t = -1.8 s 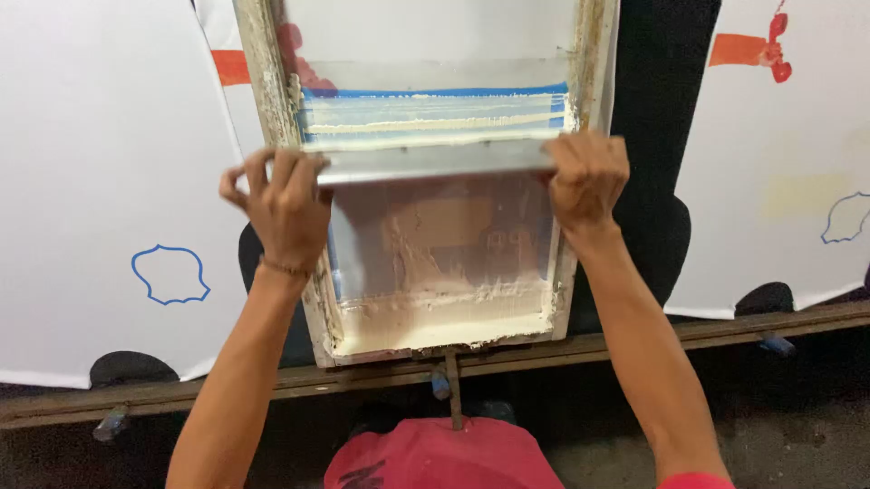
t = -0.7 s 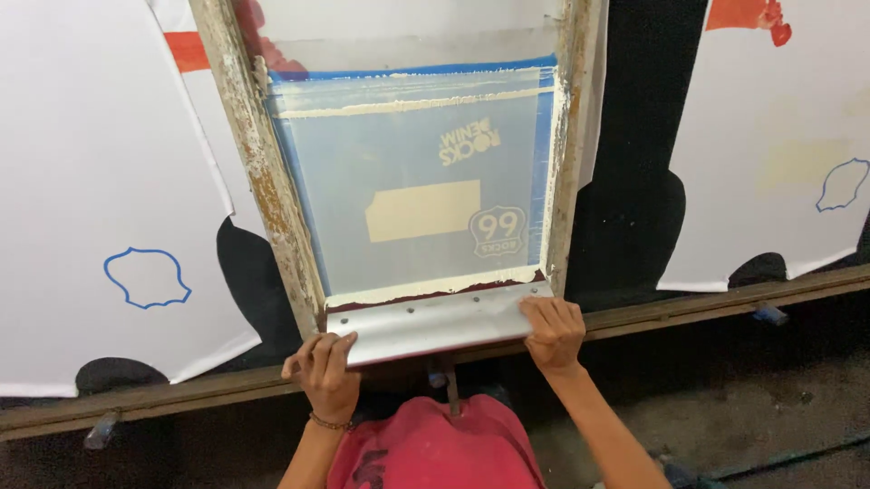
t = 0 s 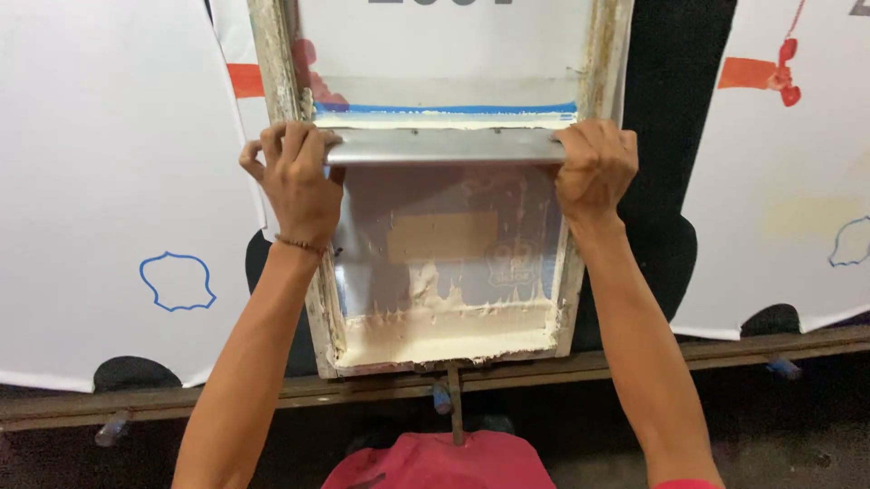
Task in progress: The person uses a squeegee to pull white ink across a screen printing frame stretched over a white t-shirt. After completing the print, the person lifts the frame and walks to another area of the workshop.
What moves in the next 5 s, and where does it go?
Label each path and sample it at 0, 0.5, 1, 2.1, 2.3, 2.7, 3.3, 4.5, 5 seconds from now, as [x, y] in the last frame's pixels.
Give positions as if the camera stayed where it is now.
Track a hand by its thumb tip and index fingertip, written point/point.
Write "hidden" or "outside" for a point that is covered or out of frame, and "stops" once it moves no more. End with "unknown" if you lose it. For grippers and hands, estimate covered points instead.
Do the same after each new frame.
metal-handled squeegee: [446, 145] [440, 201] [448, 309] [446, 370] [451, 381] [466, 371] [456, 368] stops
wooden screen printing frame: [443, 177] [443, 177] [443, 177] [443, 177] [443, 177] [444, 185] [446, 184] [447, 195] [448, 195]
left hand: [336, 145]/[332, 145] [342, 198]/[340, 211] [357, 315]/[360, 323] [384, 401]/[370, 383] [334, 389]/[336, 370] [310, 296]/[301, 279] [318, 295]/[298, 279] [301, 299]/[294, 280] [306, 299]/[298, 278]
right hand: [550, 127]/[561, 143] [541, 182]/[550, 196] [534, 307]/[538, 302] [505, 398]/[532, 360] [534, 372]/[547, 340] [585, 279]/[589, 261] [584, 281]/[576, 273] [593, 276]/[584, 261] [589, 280]/[595, 260]

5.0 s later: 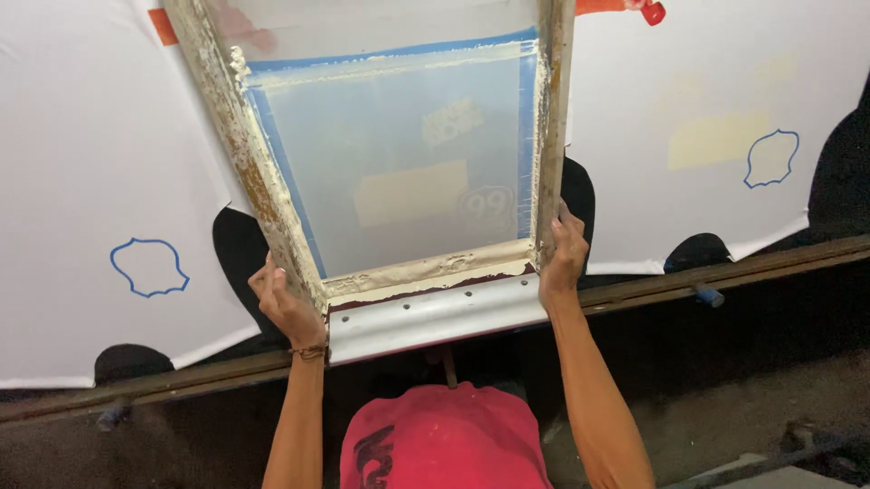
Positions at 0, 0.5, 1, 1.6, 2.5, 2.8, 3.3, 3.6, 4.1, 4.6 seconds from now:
metal-handled squeegee: [436, 316] [441, 317] [439, 315] [440, 313] [433, 313] [430, 291] [421, 271] [424, 280] stops
left hand: [275, 270]/[264, 251] [272, 266]/[260, 245] [272, 258]/[259, 239] [272, 256]/[259, 235] [355, 357]/[355, 332] [334, 310]/[338, 302] [332, 295]/[325, 287] [338, 305]/[328, 298] [341, 314]/[333, 301] [333, 301]/[324, 283]
right hand: [555, 219]/[562, 196] [553, 215]/[562, 195] [553, 197]/[559, 174] [549, 200]/[559, 176] [516, 317]/[505, 295] [515, 267]/[522, 267] [497, 261]/[527, 249] [493, 271]/[520, 256] [503, 279]/[512, 264] [493, 270]/[515, 253]

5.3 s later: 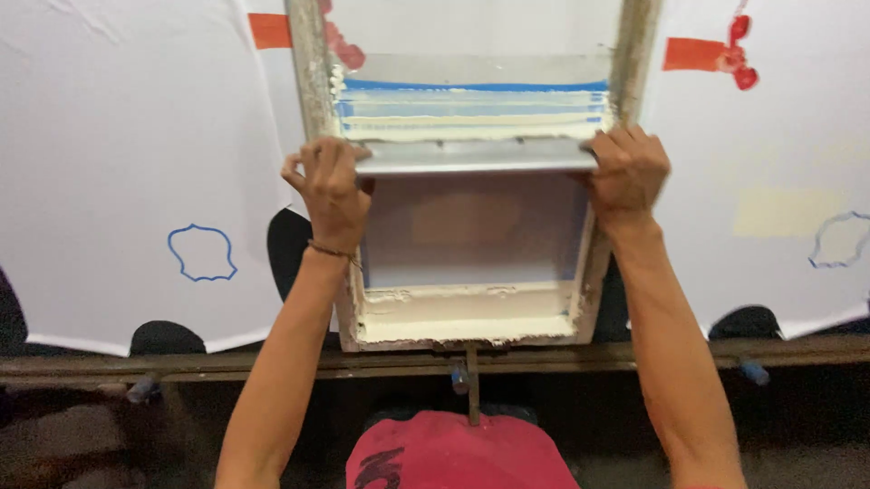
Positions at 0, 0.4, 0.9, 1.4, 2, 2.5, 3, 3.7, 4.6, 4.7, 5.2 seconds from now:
metal-handled squeegee: [476, 156] [475, 246] [471, 322] [472, 145] [468, 239] [471, 321] [470, 221] [471, 151] [468, 288] [470, 299] [471, 321]
left hand: [348, 161]/[364, 162] [365, 256]/[378, 253] [369, 330]/[384, 326] [353, 144]/[365, 139] [369, 243]/[373, 244] [362, 353]/[385, 328] [351, 224]/[363, 216] [368, 149]/[363, 155] [365, 322]/[383, 293] [362, 332]/[385, 307] [368, 347]/[386, 324]
right hand: [565, 143]/[589, 152] [555, 242]/[576, 243] [560, 310]/[558, 313] [579, 130]/[589, 142] [553, 235]/[578, 233] [564, 314]/[557, 311] [567, 205]/[586, 216] [579, 132]/[586, 144] [560, 277]/[564, 276] [571, 291]/[561, 287] [577, 320]/[559, 315]

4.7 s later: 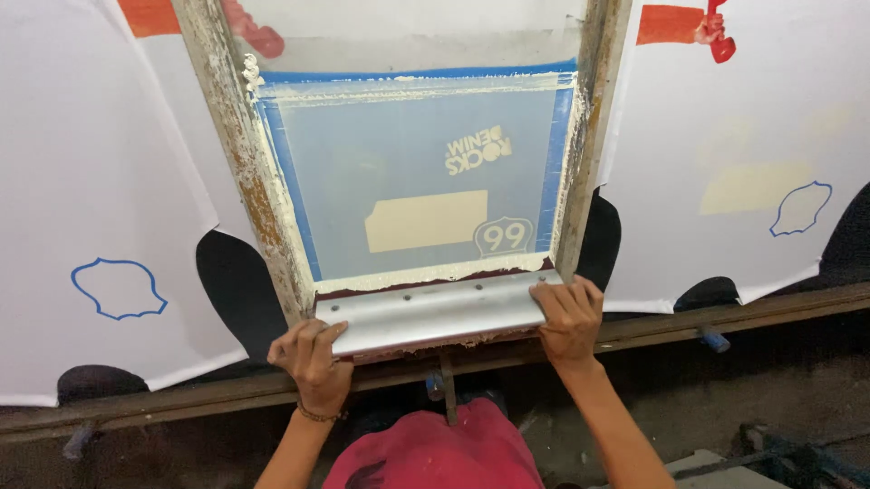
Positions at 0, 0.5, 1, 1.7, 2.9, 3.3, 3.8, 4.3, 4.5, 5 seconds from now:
metal-handled squeegee: [438, 311] [441, 329] [440, 352] [449, 359] stops
left hand: [323, 357]/[345, 328] [332, 373]/[349, 347] [364, 392]/[352, 376] [289, 295]/[273, 278] [288, 301]/[277, 284] [282, 304]/[276, 286] [284, 305]/[274, 285] [287, 307]/[277, 287] [280, 300]/[272, 279] [275, 274]/[262, 254]
right hand: [544, 295]/[533, 289] [551, 323]/[532, 319] [526, 351]/[527, 343] [596, 269]/[588, 243] [578, 258]/[573, 231] [584, 264]/[576, 243] [578, 274]/[586, 237] [573, 275]/[584, 242] [577, 270]/[586, 237] [584, 240]/[592, 208]

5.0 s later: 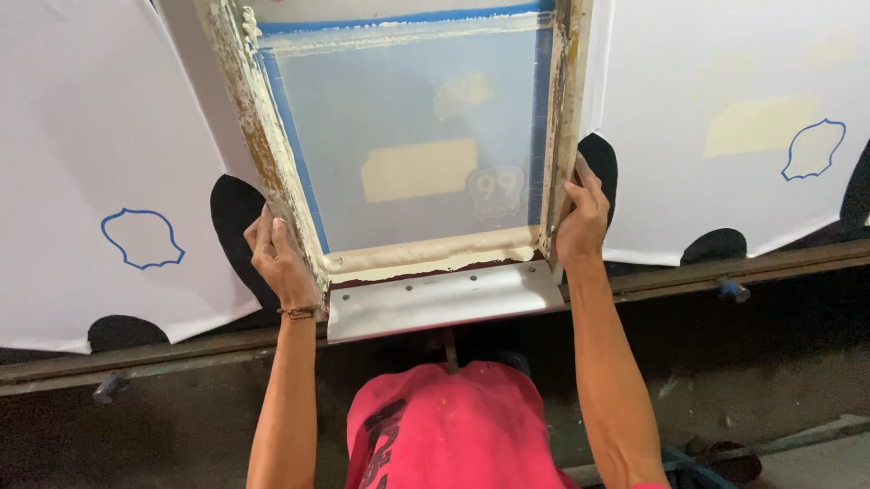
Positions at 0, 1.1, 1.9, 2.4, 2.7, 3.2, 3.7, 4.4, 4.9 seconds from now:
metal-handled squeegee: [443, 300] [441, 305] [423, 260] [429, 263] [430, 272] [425, 271] [423, 189] [416, 139] [430, 256]
left hand: [277, 221]/[266, 203] [300, 280]/[283, 258] [341, 280]/[330, 272] [346, 284]/[336, 277] [350, 296]/[340, 284] [348, 293]/[337, 281] [320, 196]/[306, 171] [305, 150]/[302, 158] [357, 281]/[342, 276]
right hand: [569, 181]/[578, 153] [529, 262]/[561, 223] [502, 247]/[525, 246] [498, 253]/[530, 249] [506, 252]/[528, 258] [502, 272]/[523, 255] [516, 185]/[534, 176] [510, 121]/[536, 127] [512, 233]/[524, 240]

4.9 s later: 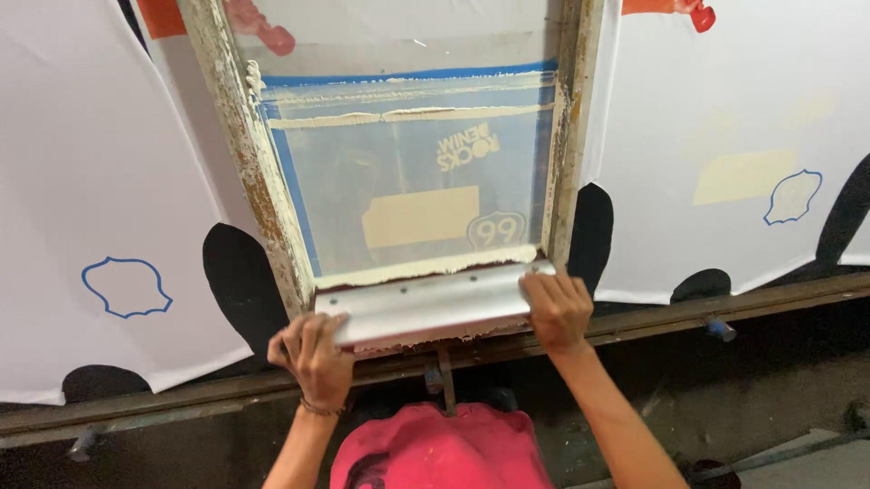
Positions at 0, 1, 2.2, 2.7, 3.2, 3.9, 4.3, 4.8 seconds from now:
metal-handled squeegee: [432, 303] [414, 155] [427, 278] [409, 124] [416, 220] [432, 307] [434, 332] [432, 347]
left hand: [358, 329]/[341, 322] [288, 163]/[297, 171] [328, 298]/[329, 293] [276, 122]/[283, 130] [321, 232]/[311, 239] [319, 346]/[343, 318] [320, 364]/[347, 345] [325, 383]/[348, 360]
right hand: [514, 280]/[526, 286] [519, 129]/[537, 139] [512, 264]/[536, 260] [516, 100]/[535, 112] [504, 205]/[530, 204] [537, 278]/[524, 288] [524, 317]/[522, 315] [525, 330]/[519, 332]

